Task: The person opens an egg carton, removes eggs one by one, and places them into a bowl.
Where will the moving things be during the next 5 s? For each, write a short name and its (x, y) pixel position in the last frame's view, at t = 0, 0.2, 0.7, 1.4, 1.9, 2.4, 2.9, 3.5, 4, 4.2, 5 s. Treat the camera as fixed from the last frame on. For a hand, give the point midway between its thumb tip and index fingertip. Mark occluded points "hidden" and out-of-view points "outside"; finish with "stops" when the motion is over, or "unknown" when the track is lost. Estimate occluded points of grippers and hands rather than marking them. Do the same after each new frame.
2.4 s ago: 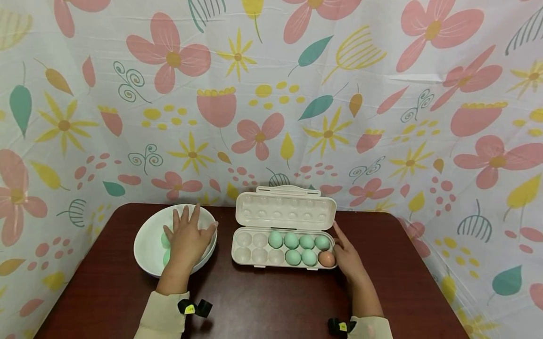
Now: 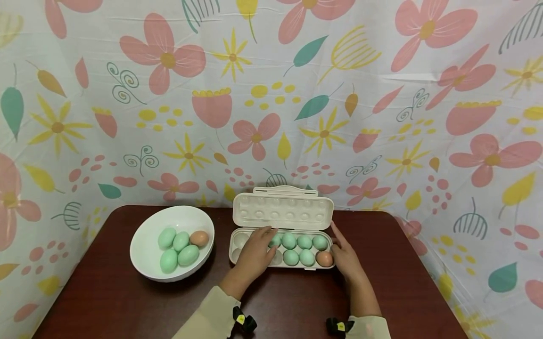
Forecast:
mint green egg: (275, 241) (275, 241) (275, 241) (274, 241) (274, 241) (274, 241) (273, 240) (271, 230) (257, 230) (251, 229) (211, 220)
left hand: (286, 238) (286, 240) (285, 240) (286, 242) (286, 242) (285, 240) (285, 238) (283, 231) (269, 230) (262, 230) (223, 218)

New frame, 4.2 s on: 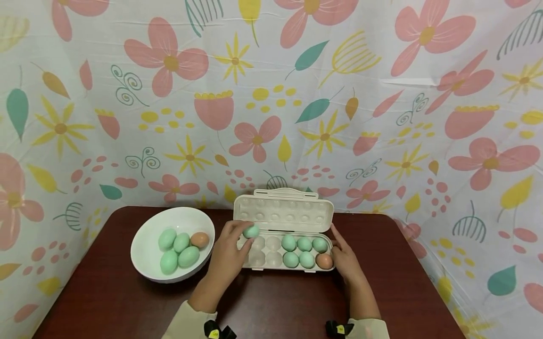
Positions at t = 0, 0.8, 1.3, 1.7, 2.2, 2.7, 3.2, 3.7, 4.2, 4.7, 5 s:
mint green egg: (251, 231) (212, 221) (199, 225) (200, 238) (203, 241) (203, 242) (203, 243) (203, 242) hidden hidden hidden
left hand: (263, 232) (224, 219) (209, 223) (212, 236) (214, 241) (213, 242) (213, 244) (211, 245) (213, 226) (216, 216) (223, 217)

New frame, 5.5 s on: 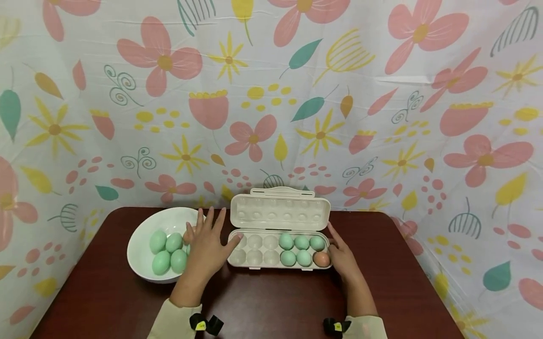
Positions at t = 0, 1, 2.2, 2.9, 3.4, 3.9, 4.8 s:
mint green egg: (288, 258) (288, 258) (289, 258) (289, 257) (290, 253) (284, 246) (253, 239)
left hand: (242, 222) (298, 253) (301, 256) (302, 255) (302, 252) (295, 248) (264, 238)

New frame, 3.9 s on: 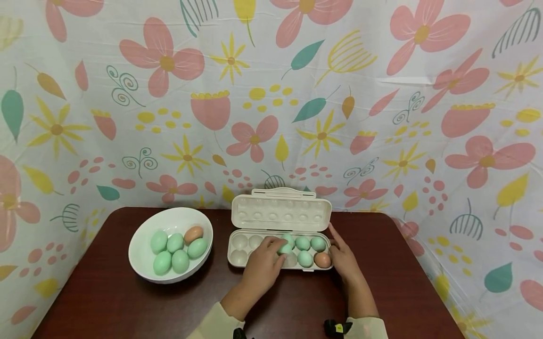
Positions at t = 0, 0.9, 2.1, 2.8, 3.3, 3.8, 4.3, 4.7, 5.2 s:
mint green egg: (285, 247) (253, 239) (199, 230) (199, 246) (200, 249) (200, 247) (201, 248) (200, 247) hidden
left hand: (296, 248) (265, 238) (211, 227) (212, 244) (211, 247) (212, 246) (211, 244) (212, 241) (208, 229)

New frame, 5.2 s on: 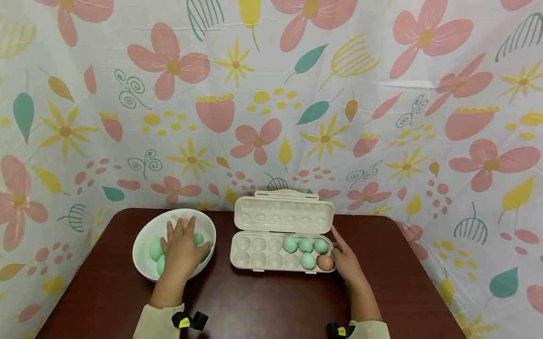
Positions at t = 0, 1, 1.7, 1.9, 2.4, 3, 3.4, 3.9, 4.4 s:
left hand: (211, 230) (233, 226) (274, 233) (283, 236) (300, 243) stops

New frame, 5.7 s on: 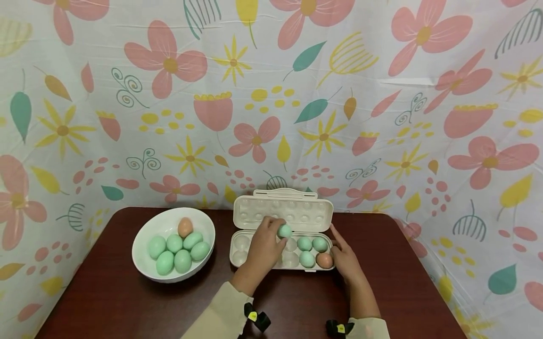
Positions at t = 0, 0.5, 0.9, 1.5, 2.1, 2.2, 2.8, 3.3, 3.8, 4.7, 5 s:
mint green egg: (284, 231) (268, 228) (252, 226) (226, 223) (205, 222) (202, 222) (201, 229) stops
left hand: (296, 231) (280, 227) (264, 226) (238, 222) (215, 220) (213, 221) (211, 227) (213, 229) (213, 232) (212, 227) (211, 223)

